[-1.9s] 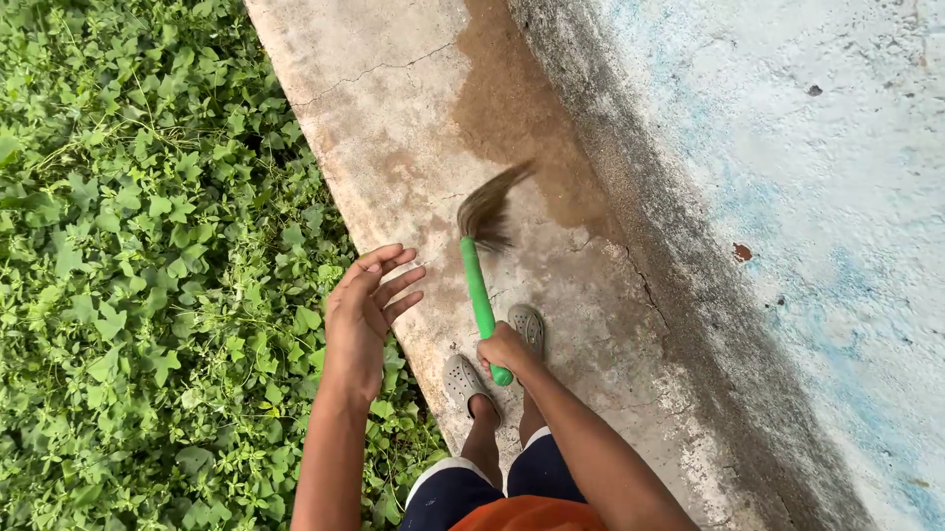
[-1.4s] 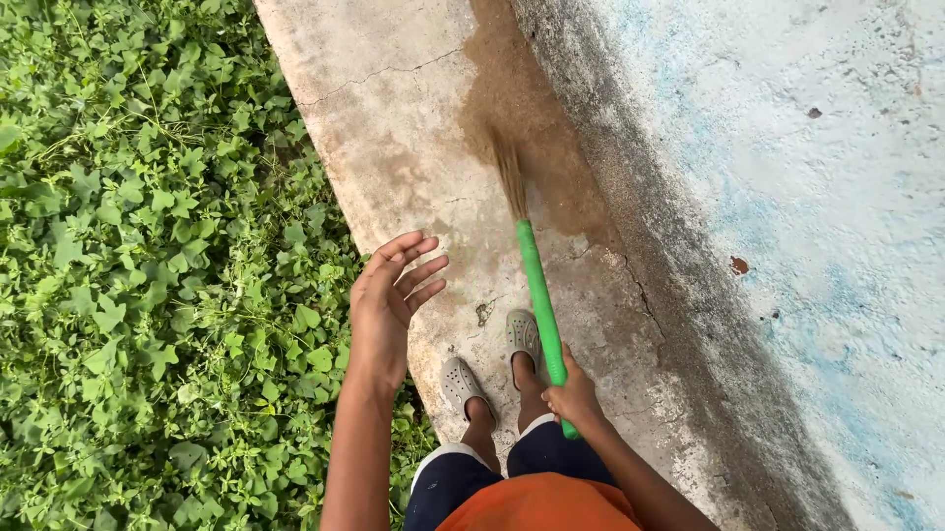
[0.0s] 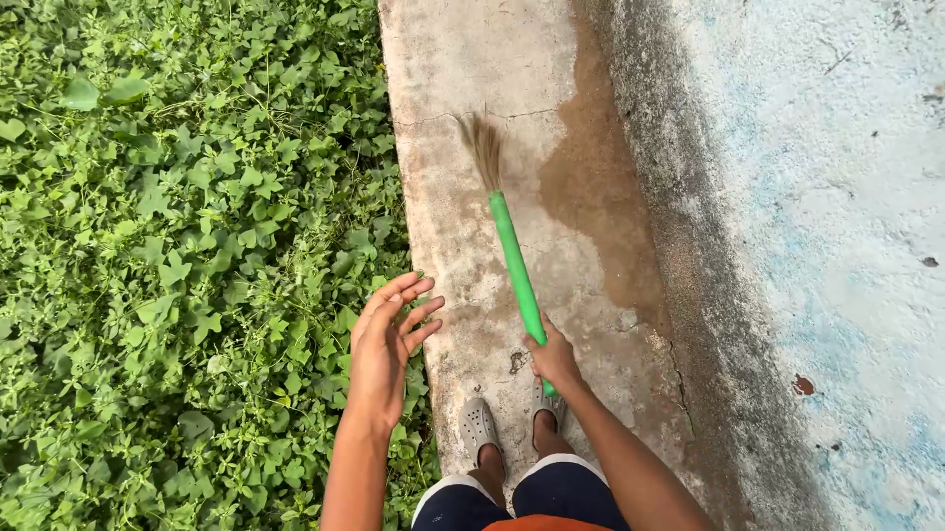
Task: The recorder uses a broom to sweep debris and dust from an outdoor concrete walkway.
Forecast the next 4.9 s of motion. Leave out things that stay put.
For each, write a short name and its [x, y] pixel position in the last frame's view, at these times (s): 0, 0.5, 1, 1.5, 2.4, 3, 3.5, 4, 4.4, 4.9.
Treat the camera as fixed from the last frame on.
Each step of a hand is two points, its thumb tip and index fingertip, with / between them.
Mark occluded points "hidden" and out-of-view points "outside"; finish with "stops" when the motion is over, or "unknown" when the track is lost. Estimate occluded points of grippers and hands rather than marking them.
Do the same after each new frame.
grass broom with green handle: [512, 251] [635, 329] [489, 300] [623, 239] [493, 221] [520, 175] [386, 150] [508, 93] [435, 40] [526, 85]
left hand: [397, 297]/[417, 277] [444, 272]/[467, 256] [515, 206]/[535, 194] [579, 131]/[589, 124] [438, 77]/[452, 69] [291, 64]/[313, 53] [214, 38]/[236, 24] [242, 16]/[252, 6] outside outside
right hand: [527, 341]/[544, 310] [632, 420]/[644, 406] [559, 374]/[541, 330] [635, 322]/[631, 305] [550, 286]/[534, 252] [521, 245]/[524, 234] [471, 213]/[449, 179] [495, 121]/[495, 121] [512, 84]/[504, 63] [541, 135]/[540, 134]

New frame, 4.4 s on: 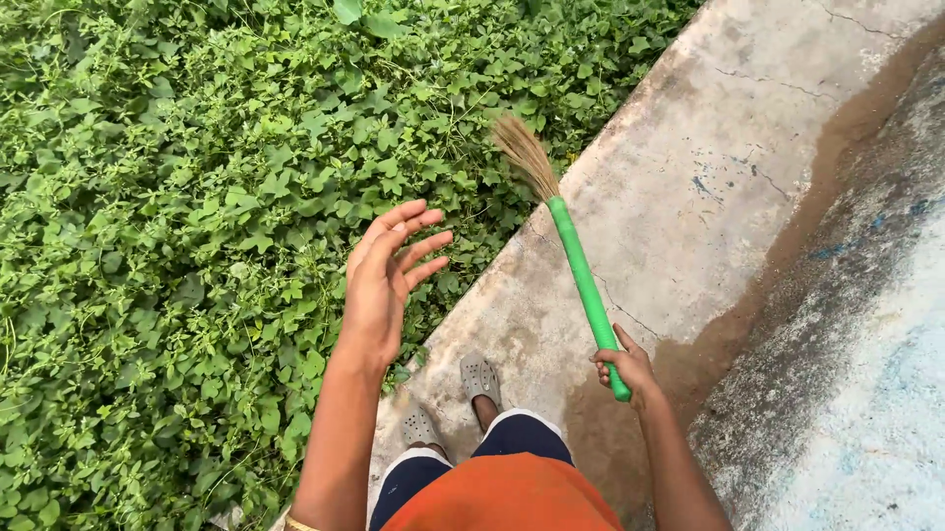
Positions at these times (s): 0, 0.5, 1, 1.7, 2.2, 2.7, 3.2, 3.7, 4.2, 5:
grass broom with green handle: [574, 254] [623, 339] [686, 346] [604, 306] [657, 384] [635, 382] [556, 346] [323, 374] outside outside
left hand: [395, 223]/[418, 204] [556, 180]/[578, 168] [727, 190]/[750, 186] [666, 182]/[690, 178] [630, 185]/[655, 179] [638, 199]/[665, 191] [495, 204]/[520, 190] outside outside outside
right hand: [594, 354]/[612, 321] [593, 391]/[593, 388] [631, 432]/[654, 409] [588, 415]/[616, 378] [579, 414]/[594, 417] [607, 442]/[604, 456] [528, 429]/[539, 429] [463, 410]/[466, 403] outside outside

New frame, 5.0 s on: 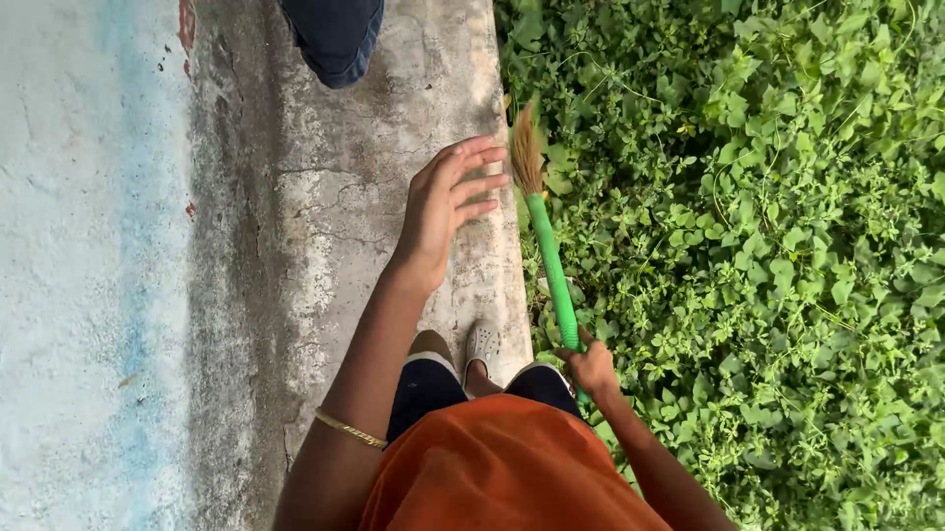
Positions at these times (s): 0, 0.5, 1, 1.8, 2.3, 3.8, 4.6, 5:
grass broom with green handle: [548, 251] [409, 29] outside outside outside outside outside outside
left hand: [455, 157]/[490, 151] outside outside outside outside outside outside outside
right hand: [559, 361]/[580, 335] [450, 128]/[456, 110] unknown

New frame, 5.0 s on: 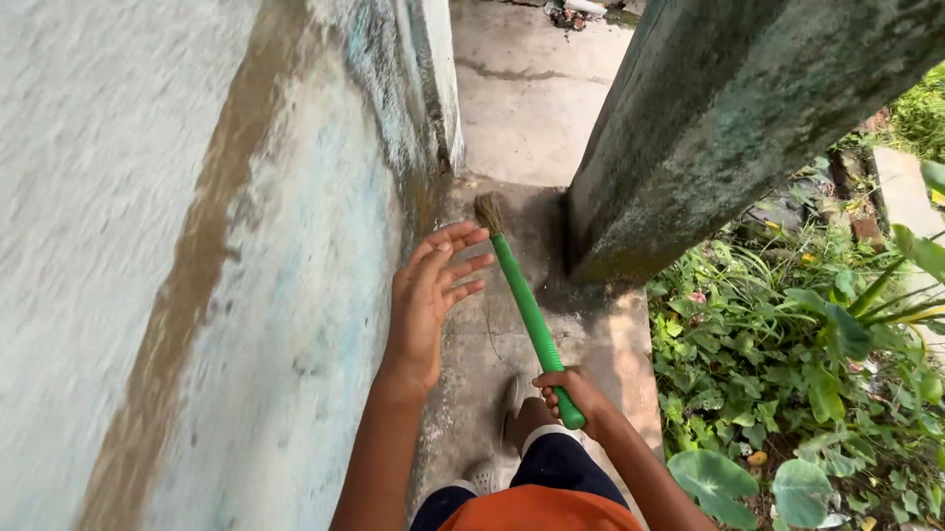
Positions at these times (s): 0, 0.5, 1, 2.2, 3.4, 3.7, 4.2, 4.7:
grass broom with green handle: [521, 292] [542, 81] outside outside outside outside outside outside
left hand: [446, 244]/[471, 228] outside outside outside outside outside outside outside
right hand: [537, 379]/[541, 384] [550, 134]/[553, 139] [552, 5]/[554, 11] outside outside outside outside outside

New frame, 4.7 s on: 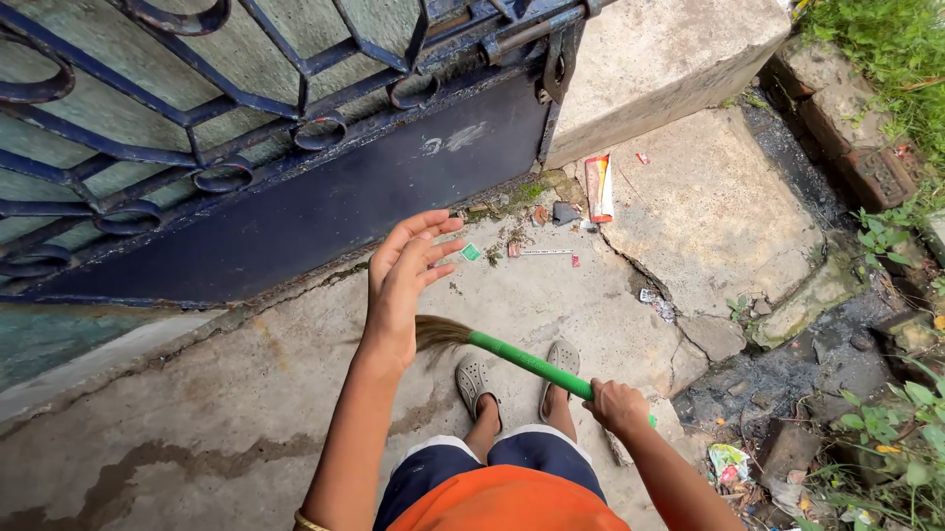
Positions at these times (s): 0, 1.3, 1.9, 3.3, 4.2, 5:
grass broom with green handle: [509, 354] [591, 310] [571, 293] [656, 339] [762, 363] [737, 282]
small green sachet: [470, 252] [636, 188] [740, 116] stops
left hand: [427, 232]/[447, 217] [482, 202]/[499, 190] [442, 207]/[460, 192] [652, 172]/[661, 168] [773, 159]/[777, 156] [764, 66]/[775, 71]
right hand: [583, 404]/[602, 395] [642, 418]/[649, 409] [597, 348]/[612, 368] [715, 435]/[733, 446] [728, 419]/[730, 422] [684, 366]/[716, 347]

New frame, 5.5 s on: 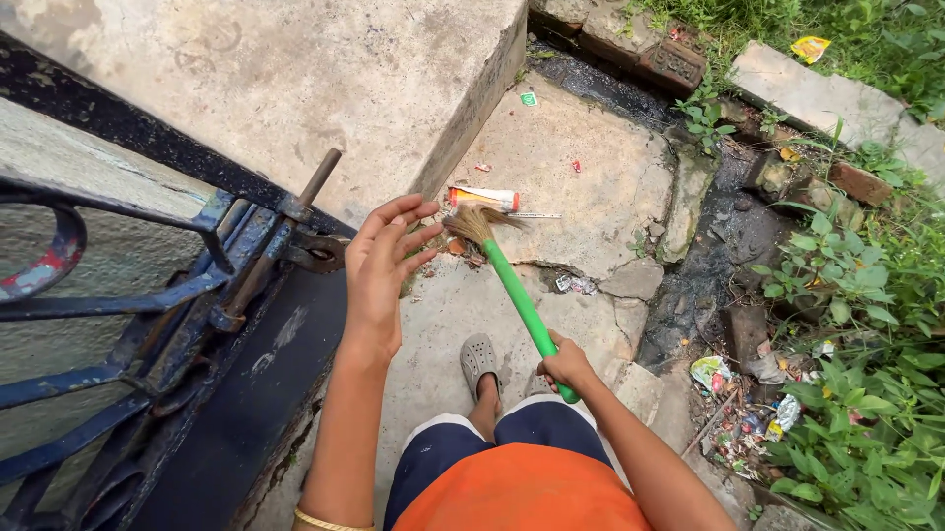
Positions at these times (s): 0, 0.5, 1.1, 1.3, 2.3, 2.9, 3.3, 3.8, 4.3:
grass broom with green handle: [514, 289] [519, 333] [557, 256] [551, 322] [576, 280] [589, 309] [571, 339] [635, 263] [668, 250]
orange and white flattened carton: [484, 199] [484, 199] [532, 159] [559, 149] [589, 153] stops
small terracotta shard: [456, 246] [456, 246] [486, 226] [507, 211] [517, 205] stops
left hand: [400, 220]/[419, 203] [395, 230]/[408, 210] [425, 297]/[428, 272] [437, 291]/[442, 265] [479, 315]/[479, 289] [477, 345]/[477, 313] [495, 336]/[493, 307] [515, 287]/[515, 260] [508, 180]/[516, 163]
right hand: [542, 375]/[548, 333] [609, 362]/[592, 331] [626, 322]/[627, 295] [647, 337]/[634, 311] [643, 329]/[639, 303] [677, 325]/[663, 301] [686, 354]/[683, 326] [724, 310]/[750, 305] [661, 332]/[667, 332]

